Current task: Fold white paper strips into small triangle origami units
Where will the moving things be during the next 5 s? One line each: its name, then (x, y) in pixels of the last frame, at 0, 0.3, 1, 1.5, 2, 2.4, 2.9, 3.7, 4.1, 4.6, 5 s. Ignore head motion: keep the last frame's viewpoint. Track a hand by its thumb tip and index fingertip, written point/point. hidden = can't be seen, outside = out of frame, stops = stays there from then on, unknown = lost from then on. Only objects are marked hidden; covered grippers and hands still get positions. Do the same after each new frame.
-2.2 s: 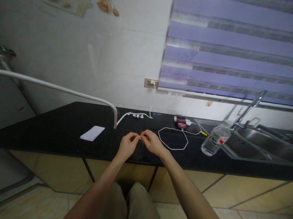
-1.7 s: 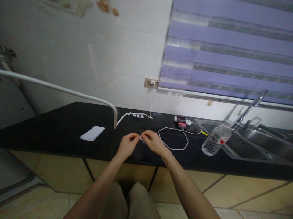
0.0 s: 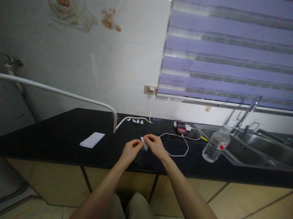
small folded white paper piece: (144, 144) (144, 147) (144, 146) (143, 148) (141, 149) (142, 146) (142, 146) (143, 150) (143, 149) stops
left hand: (143, 143)/(144, 143) (143, 143)/(143, 146) (143, 144)/(144, 145) (145, 144)/(146, 147) (143, 141)/(143, 142) (141, 143)/(144, 146) (143, 144)/(145, 146) (145, 148)/(146, 145) stops
right hand: (145, 138)/(143, 139) (144, 140)/(143, 142) (149, 139)/(145, 141) (147, 141)/(145, 145) (145, 144)/(144, 145) (147, 142)/(145, 143) (147, 142)/(146, 141) (145, 144)/(144, 142) stops

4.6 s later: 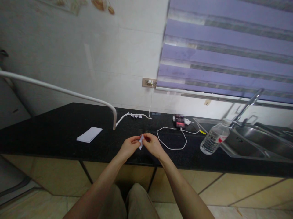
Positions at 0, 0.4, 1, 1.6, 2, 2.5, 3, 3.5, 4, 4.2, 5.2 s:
small folded white paper piece: (141, 142) (141, 141) (140, 139) (140, 139) (139, 138) (141, 138) (141, 137) (141, 136) stops
left hand: (142, 143)/(143, 138) (142, 143)/(143, 139) (139, 141)/(141, 137) (138, 140)/(139, 136) (137, 140)/(138, 138) (140, 141)/(141, 138) (138, 137)/(141, 135) stops

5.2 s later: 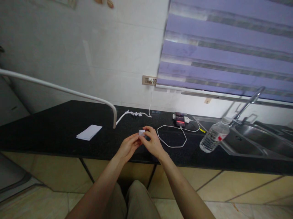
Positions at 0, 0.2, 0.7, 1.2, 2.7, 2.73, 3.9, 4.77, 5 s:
small folded white paper piece: (142, 133) (141, 133) (140, 132) (139, 133) (138, 134) (138, 134) (139, 137) (140, 139) (139, 137)
right hand: (142, 137)/(141, 136) (142, 136)/(141, 136) (142, 135)/(142, 135) (142, 137)/(141, 135) (142, 136)/(140, 131) (142, 136)/(140, 131) (142, 133)/(141, 135) (142, 134)/(141, 137) (142, 132)/(139, 134)

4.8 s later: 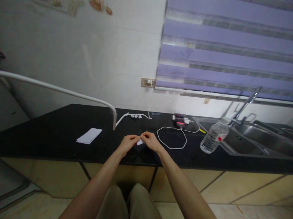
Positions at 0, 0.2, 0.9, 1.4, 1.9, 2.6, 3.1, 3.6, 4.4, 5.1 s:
small folded white paper piece: (140, 142) (139, 139) (139, 136) (139, 136) (140, 134) (141, 133) (141, 133) stops
left hand: (140, 138)/(141, 139) (139, 136)/(140, 137) (141, 134)/(141, 134) (140, 133)/(140, 133) (140, 133)/(140, 134) (139, 134)/(140, 134) (140, 134)/(141, 134) (141, 135)/(141, 136) (141, 135)/(142, 136) (143, 137)/(143, 140)
right hand: (142, 136)/(141, 139) (142, 134)/(139, 136) (143, 135)/(142, 137) (143, 134)/(142, 137) (143, 135)/(142, 140) (142, 136)/(140, 140) (142, 135)/(140, 136) (143, 134)/(142, 135) (145, 133)/(143, 133) (146, 132)/(144, 132)

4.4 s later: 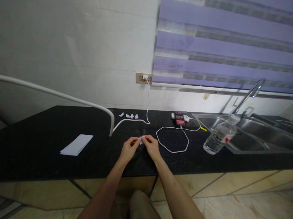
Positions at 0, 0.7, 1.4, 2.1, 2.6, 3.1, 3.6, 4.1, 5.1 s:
small folded white paper piece: (141, 141) (141, 140) (140, 144) (137, 141) (135, 140) (136, 140) (138, 138) (138, 140) (139, 136)
left hand: (139, 141)/(140, 141) (141, 143)/(142, 146) (139, 140)/(139, 141) (137, 139)/(137, 138) (134, 138)/(134, 136) (135, 138)/(136, 136) (138, 140)/(137, 135) (138, 141)/(135, 138) (138, 137)/(137, 134)
right hand: (143, 138)/(141, 138) (144, 137)/(143, 137) (142, 139)/(140, 139) (141, 140)/(139, 143) (141, 140)/(138, 144) (140, 141)/(138, 142) (142, 140)/(141, 135) stops

